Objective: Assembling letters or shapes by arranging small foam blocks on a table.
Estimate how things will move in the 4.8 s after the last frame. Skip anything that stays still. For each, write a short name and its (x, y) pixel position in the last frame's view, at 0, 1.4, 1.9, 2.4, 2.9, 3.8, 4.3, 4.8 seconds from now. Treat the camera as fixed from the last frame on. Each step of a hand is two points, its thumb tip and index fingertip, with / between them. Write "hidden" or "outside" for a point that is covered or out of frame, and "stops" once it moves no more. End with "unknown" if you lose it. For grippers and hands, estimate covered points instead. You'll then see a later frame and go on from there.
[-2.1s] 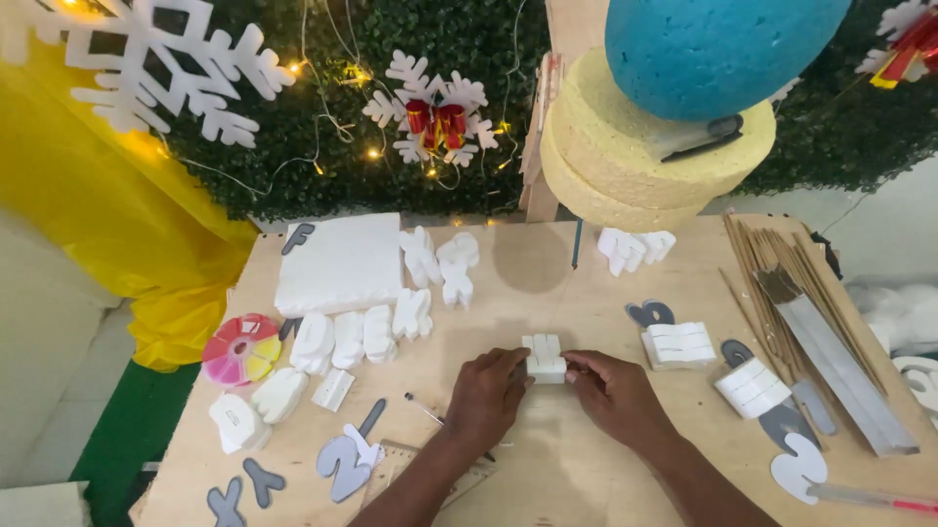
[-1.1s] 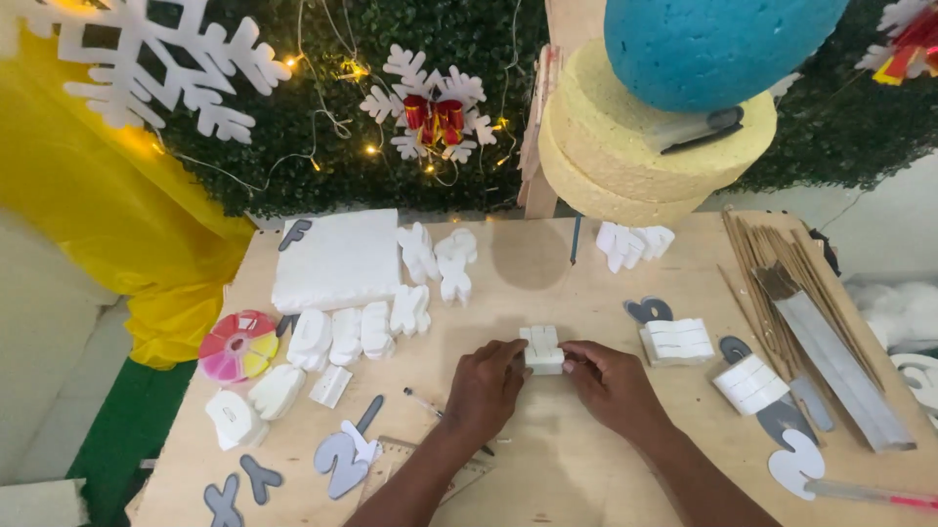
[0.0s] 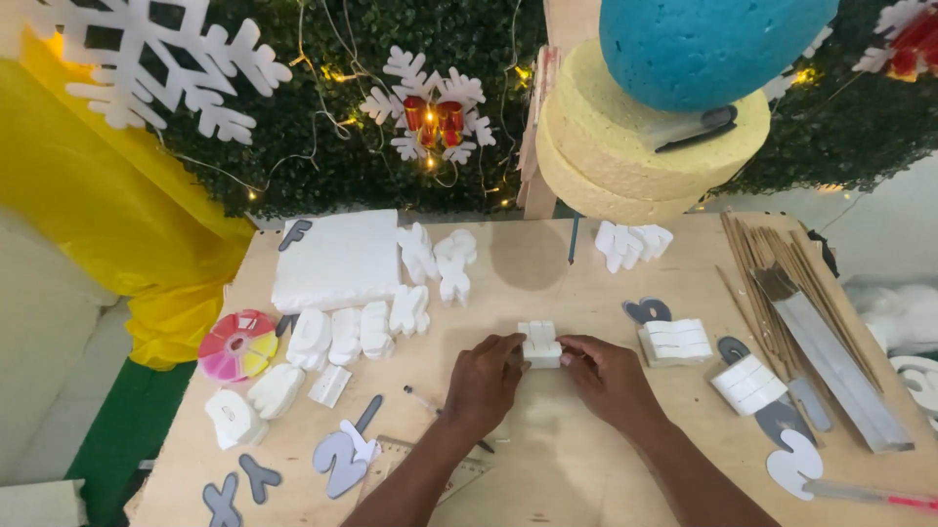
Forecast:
white foam number 1: (551, 344) (551, 336) (552, 333) (550, 331) (550, 328) (550, 323) stops
white foam number 1: (539, 344) (540, 337) (541, 333) (538, 331) (538, 328) (537, 323) stops
white foam number 1: (526, 344) (527, 337) (527, 333) (527, 331) (525, 329) (525, 323) stops
left hand: (522, 362)/(523, 337) (519, 354)/(521, 332) (516, 348)/(522, 327) (520, 347)/(522, 325) (521, 344)/(522, 323) (519, 340)/(522, 318) stops
right hand: (565, 356)/(554, 342) (568, 349)/(556, 336) (566, 343)/(553, 333) (567, 341)/(554, 330) (566, 338)/(554, 328) (567, 333)/(554, 324) stops

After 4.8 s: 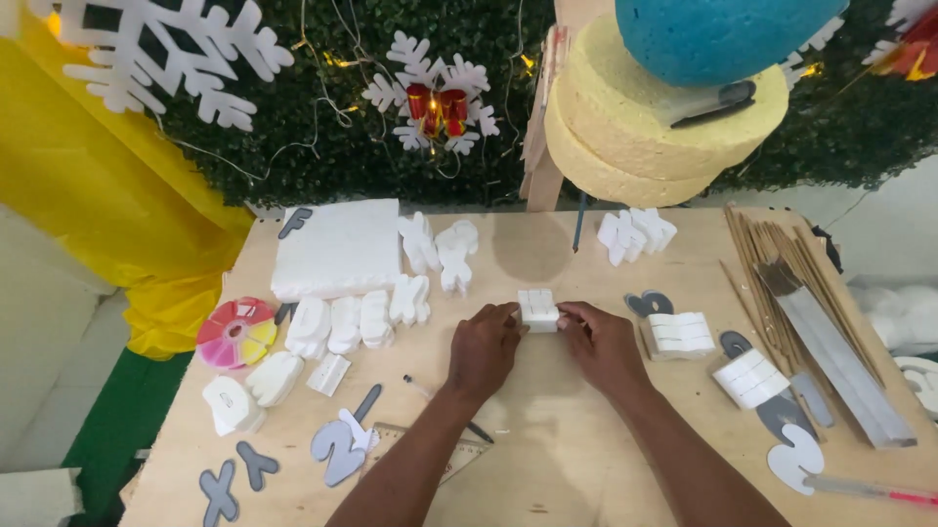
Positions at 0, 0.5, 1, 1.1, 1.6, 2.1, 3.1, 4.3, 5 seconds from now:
white foam number 1: (550, 310) (550, 308) (550, 306) (550, 306) (548, 305) (548, 303) (548, 295) (554, 452) (554, 452)
white foam number 1: (538, 310) (539, 308) (538, 306) (537, 306) (536, 304) (536, 302) (528, 291) (526, 328) (555, 371)
white foam number 1: (525, 310) (525, 308) (525, 305) (526, 306) (524, 304) (524, 302) (517, 293) (514, 331) (544, 372)
left hand: (516, 327)/(518, 306) (517, 324)/(513, 308) (515, 325)/(512, 307) (513, 323)/(512, 306) (516, 321)/(511, 306) (515, 319)/(510, 305) (513, 314)/(510, 291) (516, 363)/(510, 343) (540, 400)/(541, 366)
right hand: (569, 319)/(556, 310) (568, 317)/(562, 307) (567, 315)/(562, 307) (566, 316)/(561, 307) (566, 314)/(562, 306) (565, 311)/(562, 305) (560, 309)/(557, 288) (597, 419)/(578, 425) (565, 404)/(562, 381)

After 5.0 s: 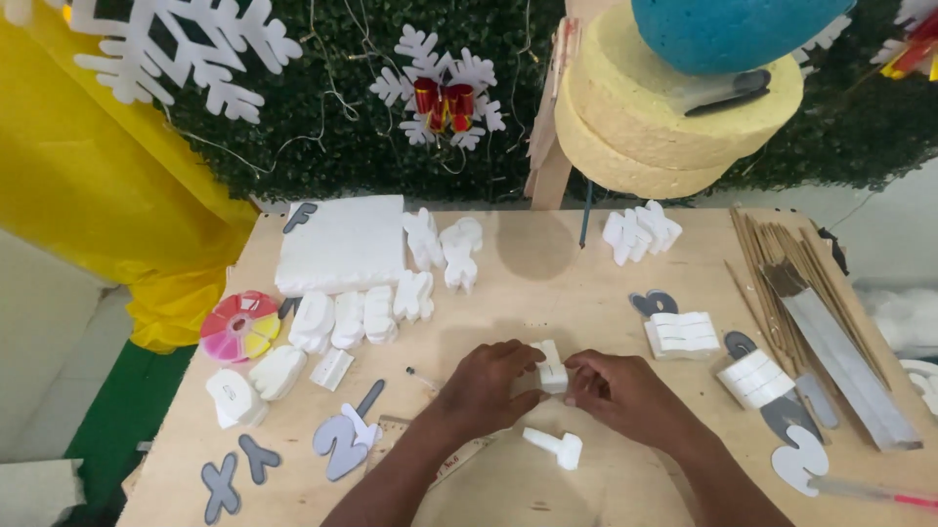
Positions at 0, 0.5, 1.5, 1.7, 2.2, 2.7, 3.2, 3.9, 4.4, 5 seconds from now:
white foam number 1: (555, 366) (558, 360) (559, 349) (557, 348) (558, 346) stops
white foam number 1: (545, 367) (546, 362) (546, 349) (546, 348) (546, 346) stops
left hand: (541, 395)/(542, 361) (546, 384)/(538, 361) (534, 369)/(542, 344) (536, 368)/(542, 345) (537, 366)/(541, 341) (536, 366)/(540, 343) (533, 363)/(540, 344) (533, 360)/(542, 344) stops
right hand: (565, 399)/(563, 376) (567, 384)/(562, 364) (573, 367)/(558, 345) (574, 366)/(561, 344) (573, 364)/(557, 344) (572, 363)/(560, 341) (573, 364)/(556, 342) (573, 362)/(556, 340) (574, 359)/(559, 335) (573, 357)/(558, 333)

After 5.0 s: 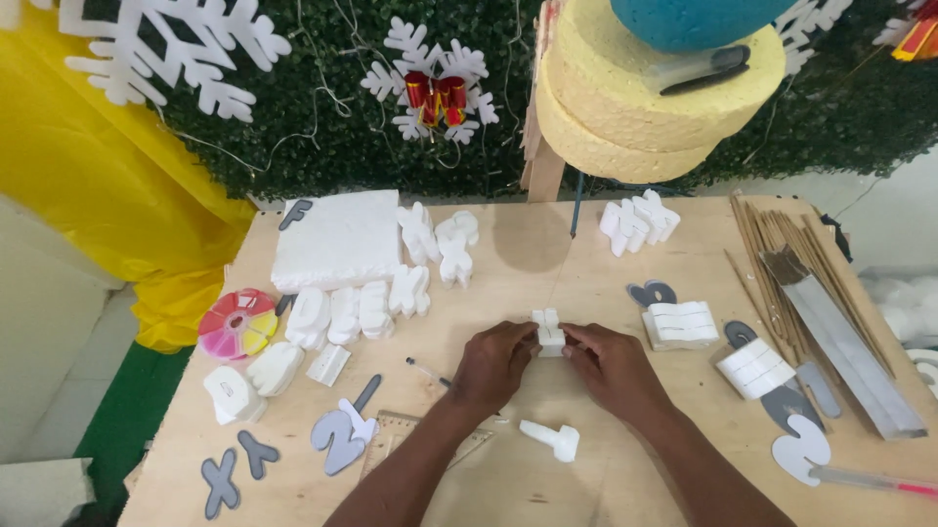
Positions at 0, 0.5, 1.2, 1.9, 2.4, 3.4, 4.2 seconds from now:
white foam number 1: (555, 332) (554, 329) (553, 324) (552, 321) (551, 317) (549, 311) (549, 306)
white foam number 1: (542, 332) (543, 329) (541, 324) (540, 321) (539, 317) (537, 311) (537, 306)
left hand: (530, 346)/(539, 330) (528, 343)/(536, 325) (527, 340)/(533, 320) (523, 334)/(533, 314) (522, 330)/(532, 310) (522, 323)/(527, 309) (518, 318)/(517, 307)
right hand: (571, 350)/(557, 325) (573, 344)/(558, 322) (571, 339)/(557, 318) (570, 333)/(556, 315) (569, 327)/(556, 309) (568, 322)/(558, 307) (567, 318)/(562, 305)

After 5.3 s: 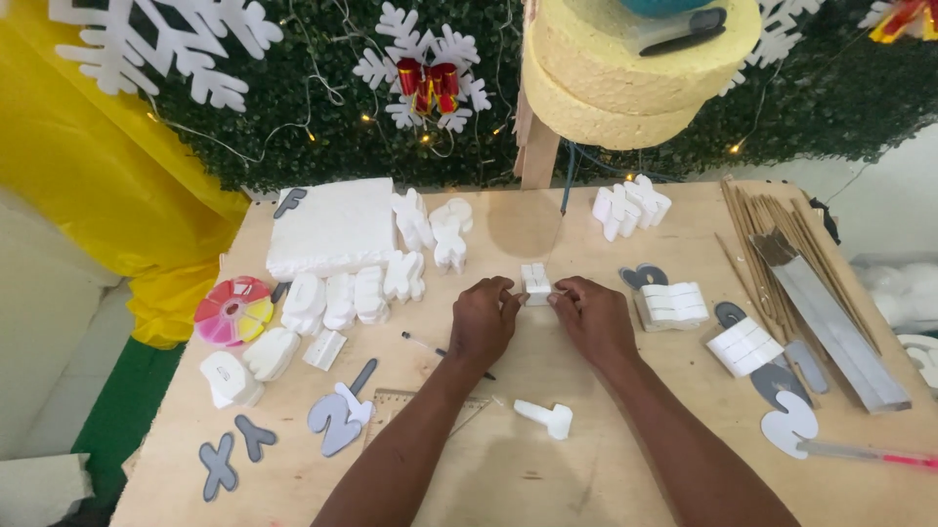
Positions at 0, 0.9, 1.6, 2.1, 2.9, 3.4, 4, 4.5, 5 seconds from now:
white foam number 1: (542, 284) (541, 280) (539, 278) (539, 278) (553, 270) (550, 262) stops
white foam number 1: (531, 284) (529, 280) (527, 280) (527, 279) (531, 273) (523, 276) (521, 272) (511, 284) (497, 300)
left hand: (514, 295)/(509, 286) (513, 293)/(507, 285) (514, 290)/(507, 284) (513, 289)/(505, 282) (491, 285)/(492, 270) (518, 297)/(523, 267) (512, 296)/(513, 266) (521, 301)/(515, 286) (499, 304)/(493, 294)
right hand: (559, 294)/(558, 286) (560, 292)/(557, 286) (560, 289)/(560, 285) (559, 287)/(559, 284) (572, 284)/(575, 272) (561, 291)/(566, 273) (564, 282)/(569, 281) (563, 290)/(567, 272) (571, 284)/(573, 285)

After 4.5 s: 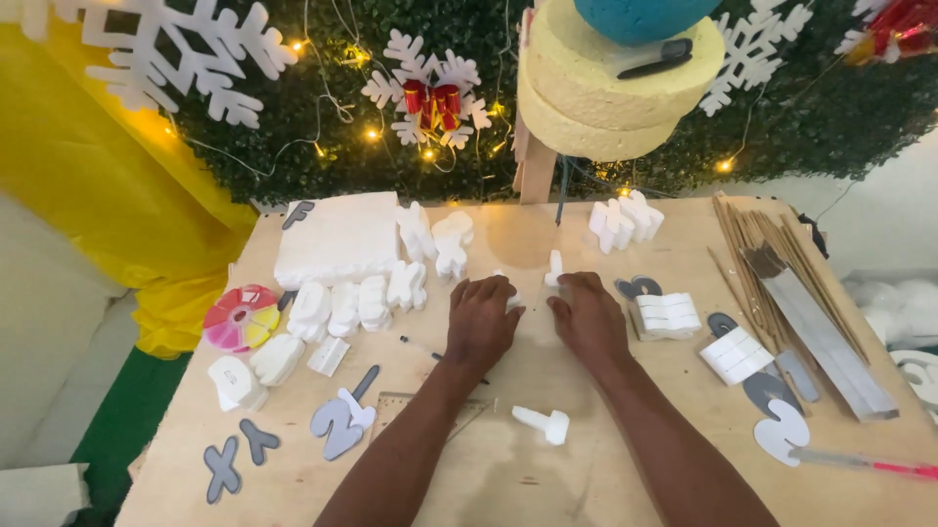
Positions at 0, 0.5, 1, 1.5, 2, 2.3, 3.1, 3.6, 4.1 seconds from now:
white foam number 1: (554, 271) (552, 271) (554, 280) (566, 320) (531, 360) (533, 358) (561, 363) (563, 363) (563, 372)
white foam number 1: (509, 293) (494, 307) (501, 325) (503, 349) (502, 358) (505, 364) (508, 368) (519, 389) (526, 410)
left hand: (518, 309)/(512, 295) (496, 311)/(490, 301) (488, 297)/(497, 309) (500, 325)/(508, 336) (495, 319)/(507, 334) (500, 326)/(513, 340) (503, 328)/(519, 343) (516, 354)/(527, 362) (524, 384)/(534, 387)
right hand: (558, 298)/(562, 281) (566, 292)/(568, 294) (557, 298)/(558, 281) (587, 304)/(577, 316) (548, 348)/(545, 354) (553, 345)/(546, 348) (564, 330)/(537, 341) (574, 326)/(551, 335) (565, 336)/(552, 346)

